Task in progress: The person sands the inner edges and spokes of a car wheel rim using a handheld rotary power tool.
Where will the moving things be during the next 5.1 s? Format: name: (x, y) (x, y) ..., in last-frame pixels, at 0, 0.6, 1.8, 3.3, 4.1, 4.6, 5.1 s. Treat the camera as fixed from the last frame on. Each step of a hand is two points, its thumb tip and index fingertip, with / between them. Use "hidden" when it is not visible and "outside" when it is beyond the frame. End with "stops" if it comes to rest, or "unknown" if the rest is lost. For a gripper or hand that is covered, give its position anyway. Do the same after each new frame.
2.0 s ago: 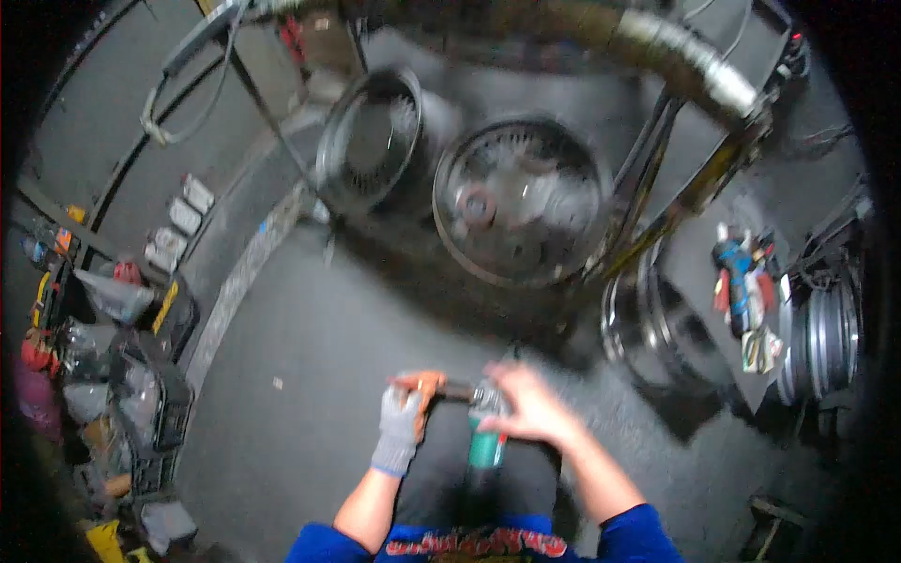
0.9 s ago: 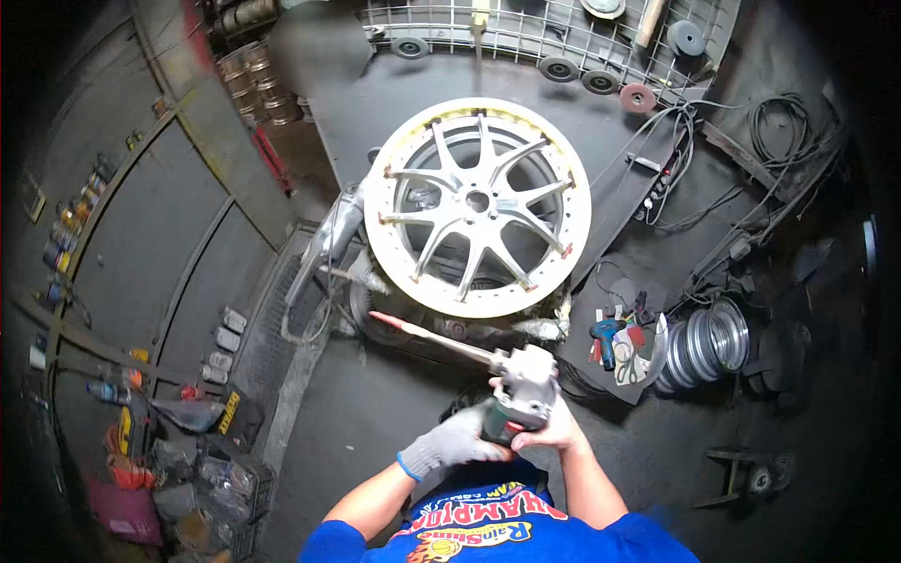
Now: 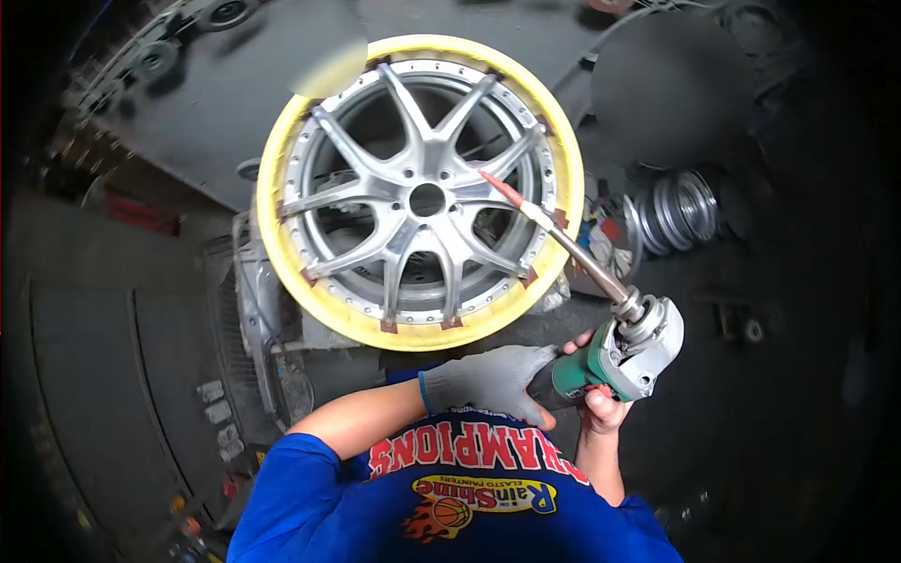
green and silver rotary grinder with sanding cone: (629, 352) (575, 441) (603, 362) (447, 399) (361, 395) (258, 314) (256, 289)
left hand: (545, 418)/(561, 372) (483, 463)/(515, 439) (586, 401)/(594, 377) (403, 453)/(437, 422) (329, 431)/(381, 384) (169, 271)/(297, 283) (186, 283)/(282, 264)
right hand: (588, 398)/(608, 324) (505, 466)/(565, 404) (572, 411)/(588, 352) (379, 436)/(445, 374) (326, 468)/(348, 377) (242, 398)/(306, 317) (227, 366)/(300, 290)

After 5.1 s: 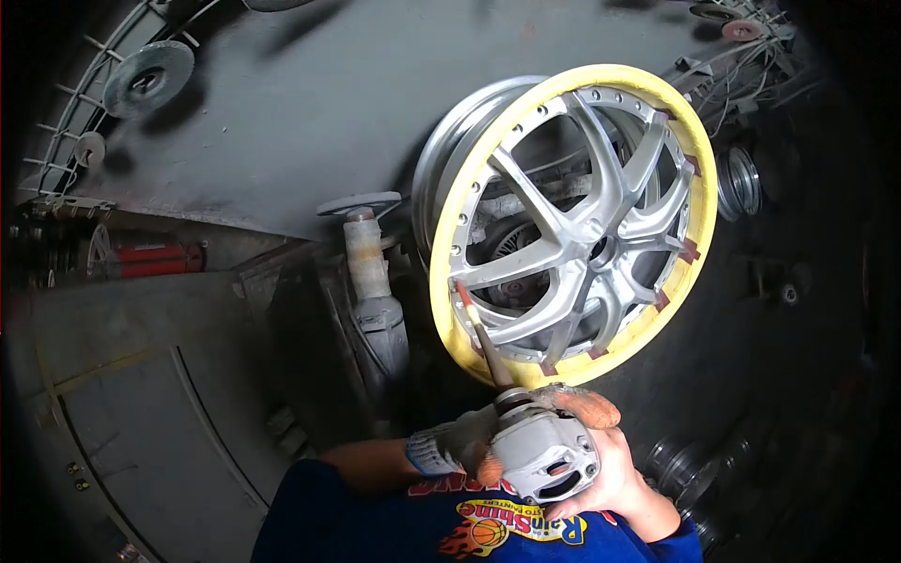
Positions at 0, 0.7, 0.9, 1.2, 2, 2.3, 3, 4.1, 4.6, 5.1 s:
green and silver rotary grinder with sanding cone: (542, 448) (523, 450) (523, 452) (517, 453) (515, 459) (516, 457) (518, 445) (523, 437) (520, 436) (529, 431)
left hand: (448, 481)/(586, 422) (432, 496)/(564, 433) (445, 476)/(565, 437) (447, 475)/(566, 437) (446, 486)/(565, 430) (445, 479)/(560, 427) (455, 460)/(567, 411) (430, 459)/(577, 402) (428, 448)/(574, 406) (481, 440)/(578, 397)
right hand: (536, 528)/(554, 412) (517, 530)/(540, 420) (513, 530)/(540, 421) (507, 522)/(533, 421) (501, 521)/(529, 428) (504, 515)/(530, 420) (506, 518)/(530, 426) (513, 512)/(535, 417) (510, 517)/(532, 416) (517, 507)/(535, 415)

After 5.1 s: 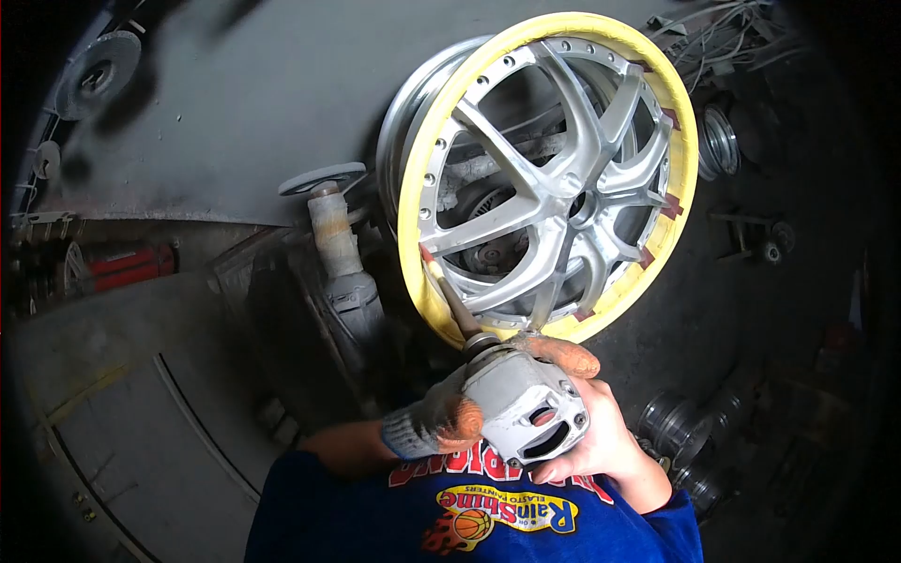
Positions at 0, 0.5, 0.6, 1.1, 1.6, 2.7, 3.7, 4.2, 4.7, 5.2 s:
green and silver rotary grinder with sanding cone: (522, 403) (523, 402) (525, 405) (526, 402) (523, 403) (519, 409) (515, 427) (519, 429) (516, 426) (513, 421)
left hand: (469, 419)/(571, 361) (457, 420)/(576, 369) (457, 422)/(576, 369) (458, 426)/(580, 367) (458, 423)/(577, 368) (455, 428)/(573, 373) (454, 457)/(570, 383) (456, 456)/(576, 385) (447, 452)/(571, 392) (447, 448)/(569, 387)
right hand: (518, 486)/(526, 384) (515, 485)/(525, 381) (516, 485)/(528, 383) (514, 485)/(528, 380) (515, 486)/(526, 383) (511, 488)/(523, 386) (505, 499)/(518, 407) (505, 503)/(519, 409) (504, 502)/(516, 409) (505, 496)/(518, 400)

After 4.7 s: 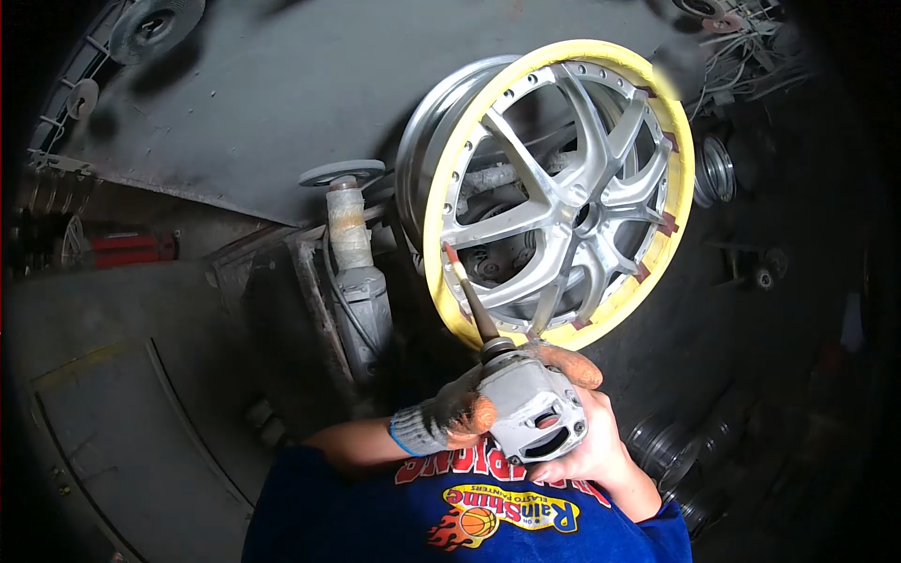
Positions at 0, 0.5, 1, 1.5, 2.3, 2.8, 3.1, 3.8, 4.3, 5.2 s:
green and silver rotary grinder with sanding cone: (529, 403) (526, 398) (534, 388) (532, 382) (539, 374) (556, 362) (555, 367) (541, 372) stops
left hand: (474, 413)/(579, 376) (474, 409)/(576, 372) (478, 392)/(588, 352) (479, 382)/(586, 348) (492, 363)/(587, 350) (513, 340)/(593, 340) (511, 343)/(592, 345) (494, 368)/(589, 340) (486, 365)/(588, 341) (468, 371)/(586, 340)
right hand: (515, 482)/(527, 392) (516, 477)/(528, 385) (521, 467)/(535, 372) (522, 464)/(533, 368) (531, 459)/(536, 364) (567, 440)/(544, 363) (565, 443)/(542, 366) (538, 458)/(535, 357) (524, 465)/(534, 361) (525, 468)/(538, 364)

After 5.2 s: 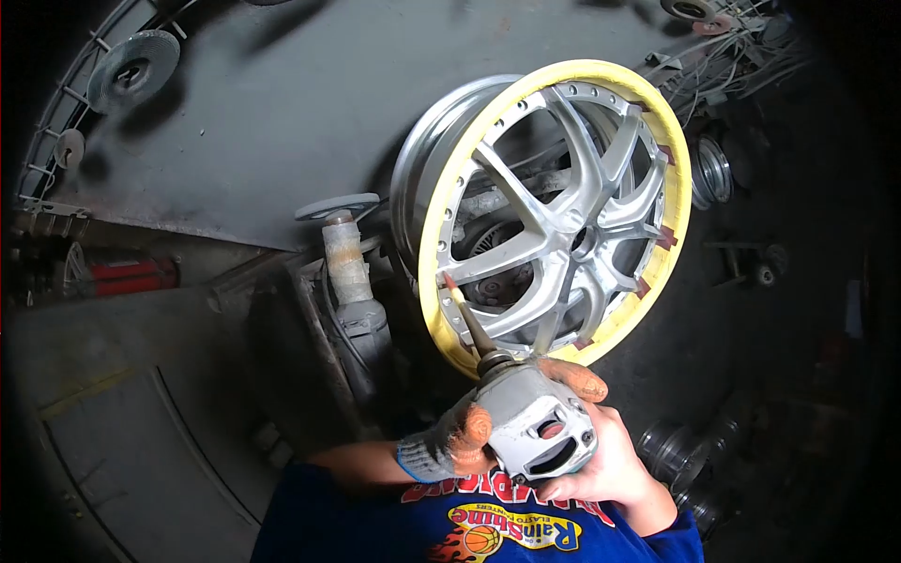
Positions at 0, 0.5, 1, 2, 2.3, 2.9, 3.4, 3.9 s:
green and silver rotary grinder with sanding cone: (532, 417) (524, 417) (530, 422) (527, 417) (527, 417) (525, 428) (527, 437) (524, 443)
left hand: (463, 426)/(582, 378) (443, 406)/(570, 391) unknown
right hand: (523, 502)/(536, 401) (523, 501)/(535, 400) (532, 502)/(536, 398) (525, 502)/(537, 398) (521, 503)/(535, 401) (520, 506)/(531, 413) (517, 506)/(529, 426) (515, 511)/(526, 430)

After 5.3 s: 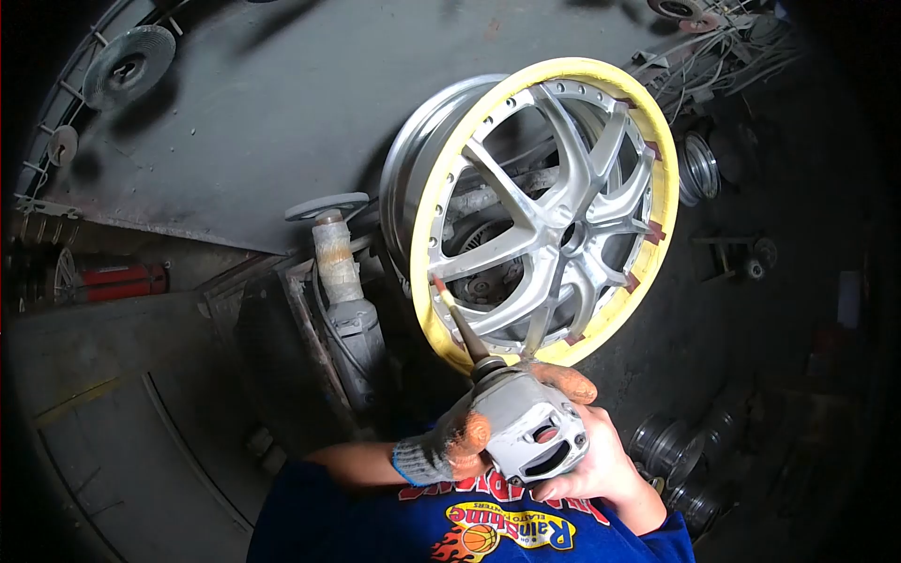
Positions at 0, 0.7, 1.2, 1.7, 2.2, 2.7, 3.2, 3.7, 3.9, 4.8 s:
green and silver rotary grinder with sanding cone: (525, 419) (521, 410) (524, 408) (530, 400) (536, 396) (539, 409) (533, 399) (531, 404) (520, 408) (510, 432)
left hand: (468, 429)/(576, 387) (454, 400)/(573, 382) (453, 399)/(572, 378) (467, 413)/(573, 364) (485, 402)/(575, 358) (484, 416)/(581, 370) (475, 412)/(576, 366) (471, 407)/(577, 364) (465, 410)/(572, 370) (444, 439)/(566, 401)
right hand: (517, 503)/(529, 406) (518, 494)/(529, 392) (519, 494)/(529, 390) (527, 488)/(529, 386) (536, 482)/(534, 385) (539, 490)/(535, 395) (531, 484)/(532, 388) (526, 490)/(530, 386) (517, 492)/(522, 393) (505, 502)/(515, 414)

